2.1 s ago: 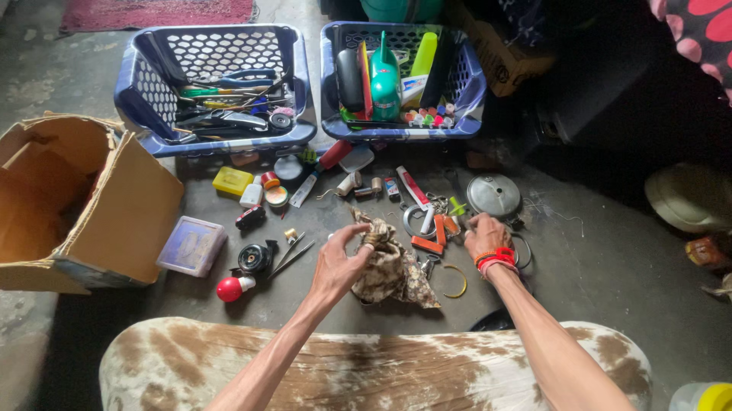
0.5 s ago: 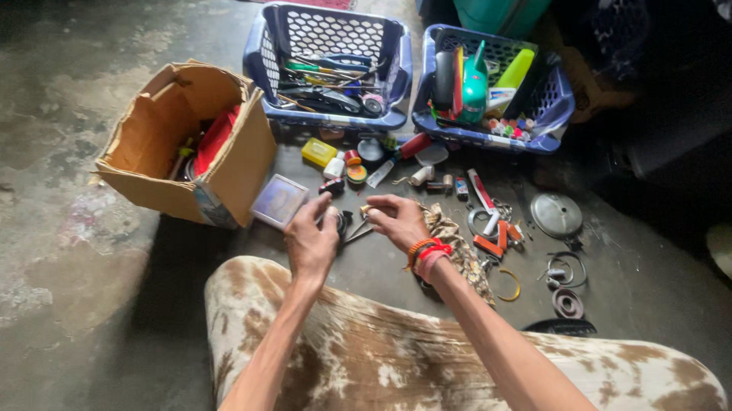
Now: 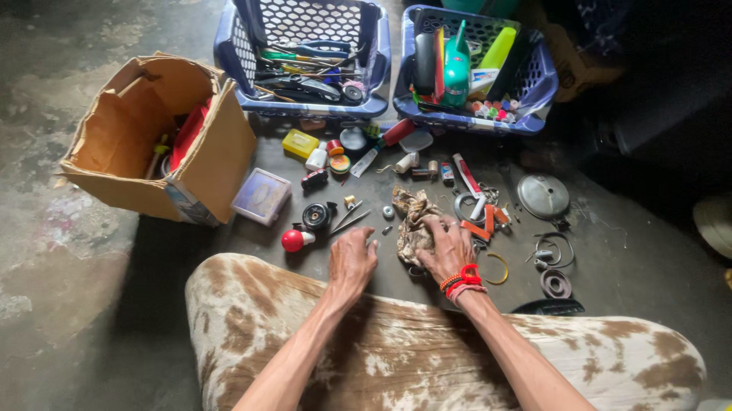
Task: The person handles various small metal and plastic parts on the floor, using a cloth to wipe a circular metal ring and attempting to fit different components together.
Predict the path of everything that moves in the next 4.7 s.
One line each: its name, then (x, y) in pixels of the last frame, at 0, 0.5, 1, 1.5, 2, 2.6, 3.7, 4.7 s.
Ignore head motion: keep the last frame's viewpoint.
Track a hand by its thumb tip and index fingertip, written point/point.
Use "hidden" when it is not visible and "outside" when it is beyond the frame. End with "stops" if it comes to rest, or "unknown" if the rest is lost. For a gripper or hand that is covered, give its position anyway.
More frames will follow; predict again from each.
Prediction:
brown patterned cloth: (416, 226) (409, 219) (374, 238) (388, 253) (380, 267) (356, 262) stops
yellow bangle: (494, 268) (494, 268) (494, 268) (494, 268) (495, 270) hidden (460, 248) (175, 112)
left hand: (374, 243)/(371, 230) (401, 223)/(401, 184) (365, 226)/(366, 197) (384, 261)/(392, 224) (367, 287)/(388, 232) (443, 280)/(447, 278) (443, 293)/(444, 291) (122, 110)/(126, 122)
right hand: (425, 245)/(429, 220) (427, 214)/(422, 189) (414, 262)/(414, 255) (417, 267)/(419, 260) (499, 255)/(503, 249) (509, 269)/(517, 263) (473, 237)/(466, 233) (202, 86)/(197, 81)

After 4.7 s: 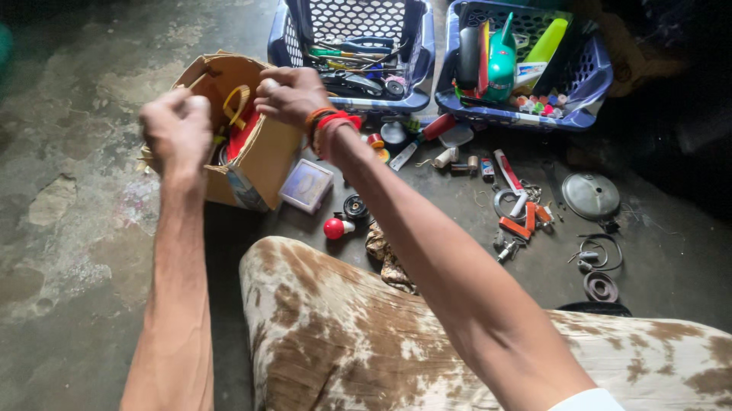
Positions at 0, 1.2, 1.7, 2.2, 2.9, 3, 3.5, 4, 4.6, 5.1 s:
small orange lighter: (542, 213) (541, 218) (538, 223) (513, 226) (220, 131) hidden hidden hidden hidden hidden
curved black strip: (610, 243) (610, 243) (610, 243) (610, 243) (610, 243) (610, 243) (610, 243) (610, 243) (541, 223) (521, 222)
thin metal ring: (594, 253) (594, 253) (594, 253) (594, 253) (594, 253) (594, 253) (594, 253) (594, 253) (523, 245) (519, 243)
small silver cylinder: (589, 256) (589, 256) (589, 256) (589, 256) (589, 256) (589, 256) (589, 256) (589, 256) (552, 246) (519, 238)
left hand: (195, 104)/(197, 115) (494, 264)/(514, 229) (479, 272)/(489, 249) (478, 231)/(472, 217) (254, 124)/(257, 147) (290, 157)/(294, 158) (422, 227)/(419, 212) (495, 256)/(491, 239) (519, 262)/(513, 246) (495, 257)/(491, 242)
right hand: (263, 82)/(257, 78) (532, 235)/(531, 217) (531, 233)/(529, 212) (502, 229)/(511, 223) (259, 122)/(261, 107) (305, 154)/(305, 139) (462, 229)/(459, 221) (517, 244)/(523, 232) (509, 261)/(531, 237) (525, 240)/(529, 236)

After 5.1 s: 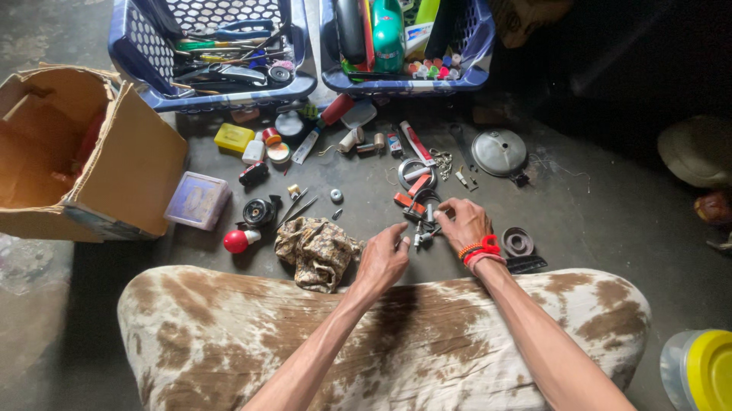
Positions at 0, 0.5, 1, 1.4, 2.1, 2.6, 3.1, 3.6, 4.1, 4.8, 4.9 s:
curved black strip: (430, 196) (423, 202) (423, 202) (423, 202) (344, 187) (261, 171) outside hidden hidden hidden hidden
thin metal ring: (432, 217) (425, 218) (417, 220) (417, 220) (417, 220) (417, 220) (417, 220) (417, 220) (431, 218) (445, 214) (440, 219)
small silver cylinder: (430, 212) (332, 189) (154, 146) hidden hidden hidden hidden hidden hidden hidden hidden
left hand: (406, 238)/(403, 223) (396, 223)/(389, 214) (155, 161)/(150, 147) (153, 174)/(160, 172) (379, 224)/(376, 210) (270, 187)/(276, 171) (9, 126)/(7, 113) (318, 211)/(319, 199) (402, 247)/(419, 216) (414, 219)/(408, 201) (416, 214)/(415, 210)
right hand: (437, 213)/(443, 208) (417, 215)/(424, 216) (168, 155)/(181, 147) (158, 167)/(162, 161) (408, 204)/(413, 200) (281, 189)/(286, 176) (50, 145)/(59, 120) (326, 210)/(329, 200) (439, 232)/(438, 220) (447, 205)/(446, 207) (443, 207)/(442, 206)

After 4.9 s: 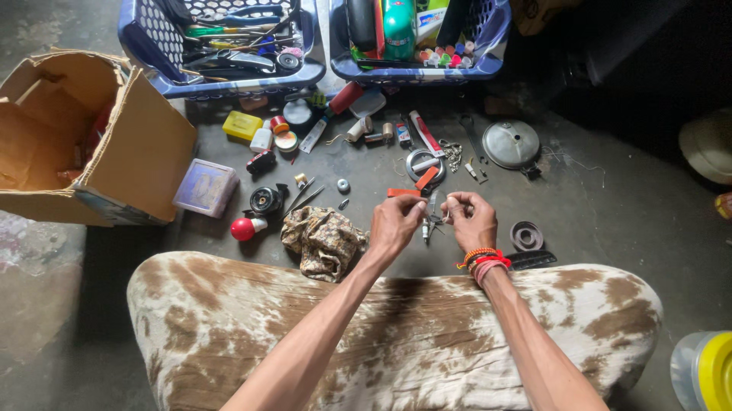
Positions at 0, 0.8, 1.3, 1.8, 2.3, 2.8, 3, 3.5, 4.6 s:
thin metal ring: (446, 210) (410, 208) (362, 205) (271, 183) (79, 150) (73, 165) stops
left hand: (422, 204)/(421, 201) (396, 210)/(405, 208) (343, 211)/(351, 195) (239, 197)/(241, 176) (38, 169)/(35, 172) (219, 177)/(207, 156) (278, 193)/(271, 177) (276, 217)/(265, 187) (235, 196)/(231, 176)
right hand: (450, 198)/(449, 197) (427, 206)/(423, 201) (375, 203)/(373, 193) (280, 188)/(280, 175) (100, 151)/(106, 124) (324, 204)/(326, 194) (347, 212)/(351, 201) (321, 248)/(328, 226) (326, 255)/(331, 241)

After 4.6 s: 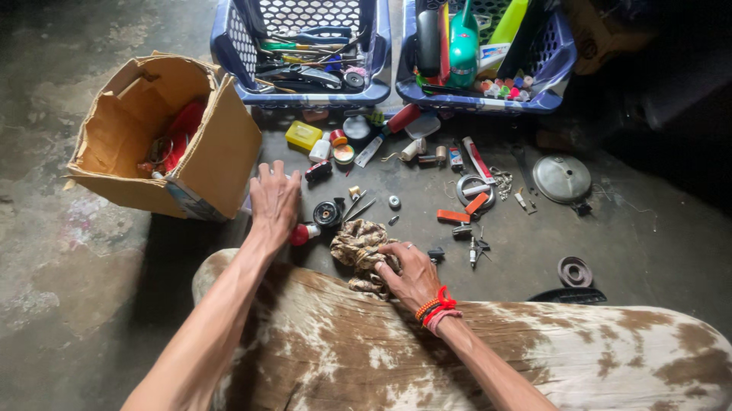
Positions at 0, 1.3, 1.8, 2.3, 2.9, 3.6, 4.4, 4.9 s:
purple hinged plastic box of screws: (254, 199) (266, 195) (274, 194) (284, 191) (276, 202) (279, 196) stops
left hand: (292, 196)/(291, 176) (300, 193)/(293, 177) (295, 225)/(268, 176) (290, 213)/(268, 177) (236, 171)/(239, 164) (473, 229)/(473, 228) (500, 231)/(490, 229) (493, 227)/(488, 224)
right hand: (379, 264)/(384, 251) (318, 178)/(313, 185) (331, 174)/(327, 184) (319, 181)/(310, 192) (487, 238)/(493, 236) (496, 246)/(502, 242) (502, 229)/(500, 230) (533, 212)/(537, 211)

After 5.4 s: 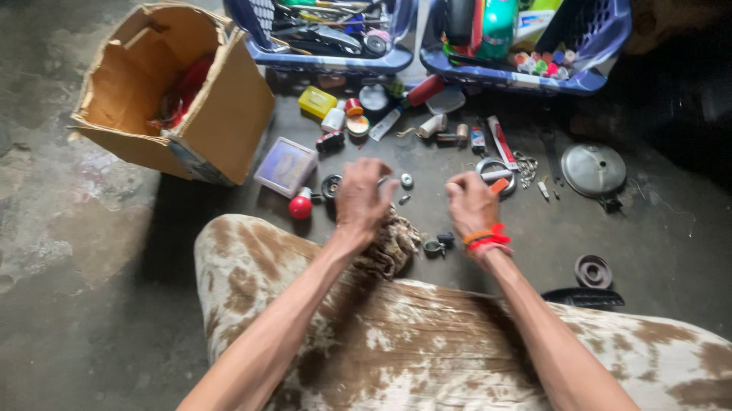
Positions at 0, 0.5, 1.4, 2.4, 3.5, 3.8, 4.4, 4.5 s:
purple hinged plastic box of screws: (286, 167) (299, 157) (287, 167) (289, 171) (295, 166) stops
left hand: (396, 183)/(384, 174) (311, 172)/(284, 140) (275, 142)/(267, 137) (261, 136)/(265, 140) (526, 225)/(542, 197) (501, 229)/(518, 196) (321, 162)/(322, 148) (283, 161)/(281, 143)
right hand: (454, 186)/(453, 187) (328, 157)/(329, 159) (328, 172)/(335, 169) (312, 156)/(319, 156) (561, 217)/(564, 203) (546, 215)/(551, 211) (336, 158)/(342, 151) (314, 153)/(317, 149)

